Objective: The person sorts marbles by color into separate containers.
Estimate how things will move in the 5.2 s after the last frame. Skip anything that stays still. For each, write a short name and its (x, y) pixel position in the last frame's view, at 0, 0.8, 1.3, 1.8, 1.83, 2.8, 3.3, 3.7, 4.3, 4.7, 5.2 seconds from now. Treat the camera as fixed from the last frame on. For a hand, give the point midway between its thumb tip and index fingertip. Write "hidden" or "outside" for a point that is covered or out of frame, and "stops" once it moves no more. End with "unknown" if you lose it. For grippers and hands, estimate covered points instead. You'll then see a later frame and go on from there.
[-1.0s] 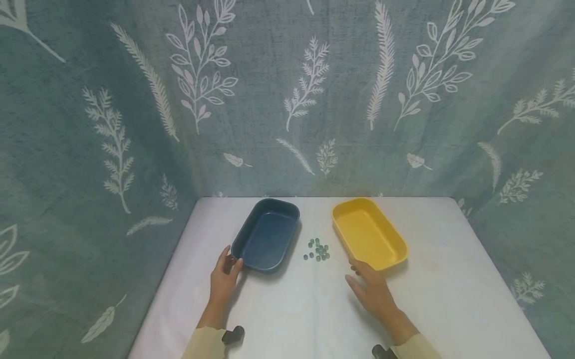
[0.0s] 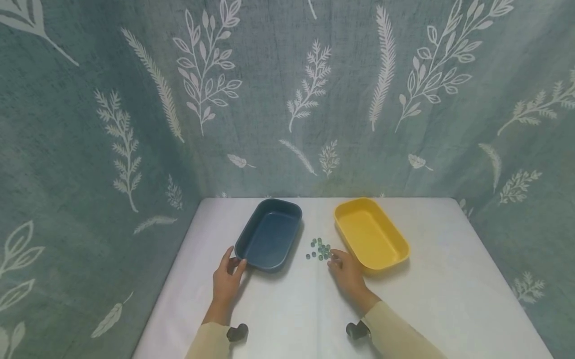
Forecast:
green glass marble: (330, 255) (330, 254) (330, 254) (330, 254) (330, 254) (325, 249) (314, 244) (307, 241) (299, 235) (294, 235) (294, 234)
right hand: (322, 255) (322, 252) (322, 252) (322, 253) (322, 252) (314, 247) (305, 244) (297, 240) (290, 234) stops

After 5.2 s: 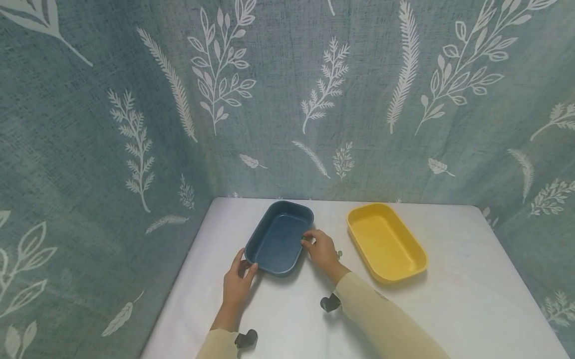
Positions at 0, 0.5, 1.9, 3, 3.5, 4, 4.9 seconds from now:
green glass marble: (305, 239) (308, 237) hidden (289, 262) stops
right hand: (296, 238) (296, 238) (323, 246) (323, 260) (322, 261) stops

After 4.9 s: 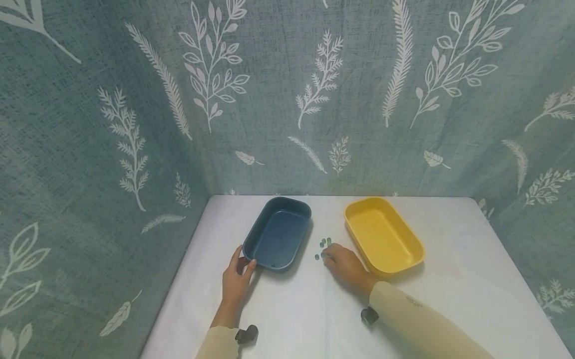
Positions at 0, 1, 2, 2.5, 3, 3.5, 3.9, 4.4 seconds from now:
green glass marble: (324, 255) (310, 249) (299, 252) (293, 255) (275, 249) stops
right hand: (316, 254) (300, 249) (287, 253) (283, 256) (281, 260) (281, 260) (284, 262) (307, 264)

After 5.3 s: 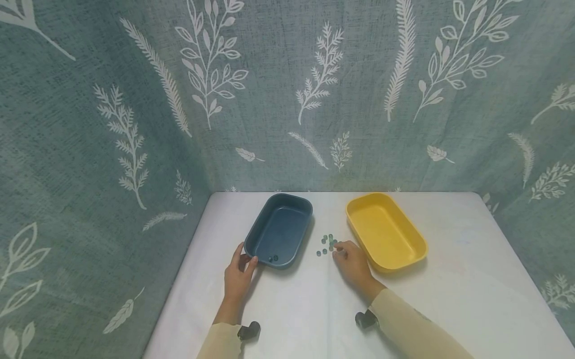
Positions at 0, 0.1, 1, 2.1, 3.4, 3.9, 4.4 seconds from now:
green glass marble: (331, 248) (331, 248) (332, 247) (332, 245) (309, 248) (300, 249) (294, 252)
right hand: (326, 248) (325, 247) (323, 245) (323, 244) (299, 246) (291, 247) (287, 249)

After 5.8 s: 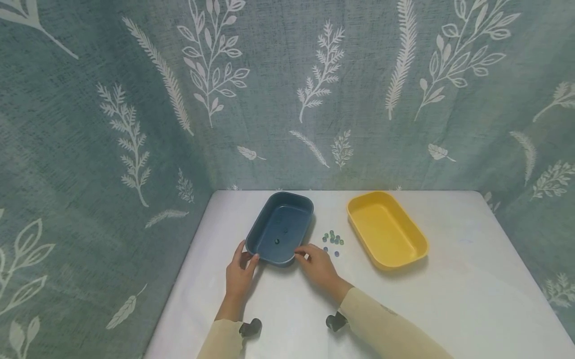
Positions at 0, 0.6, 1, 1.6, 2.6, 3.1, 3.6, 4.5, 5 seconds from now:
green glass marble: (341, 241) (341, 241) (341, 241) (342, 242) (337, 245) (319, 244) (304, 250) (293, 254) (277, 247)
right hand: (289, 252) (322, 244) (332, 239) (333, 239) (327, 242) (309, 241) (292, 249) (283, 254) (283, 255)

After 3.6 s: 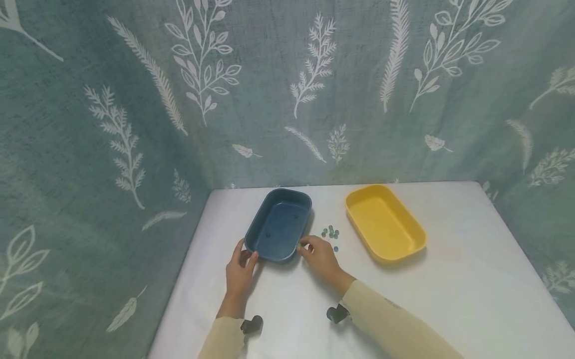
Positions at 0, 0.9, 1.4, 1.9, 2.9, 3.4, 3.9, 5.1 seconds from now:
green glass marble: (302, 246) (291, 250) (275, 244) (275, 244) hidden hidden hidden hidden
right hand: (291, 245) (282, 251) (282, 252) (284, 252) (320, 230) (323, 225) (322, 227) (316, 230)

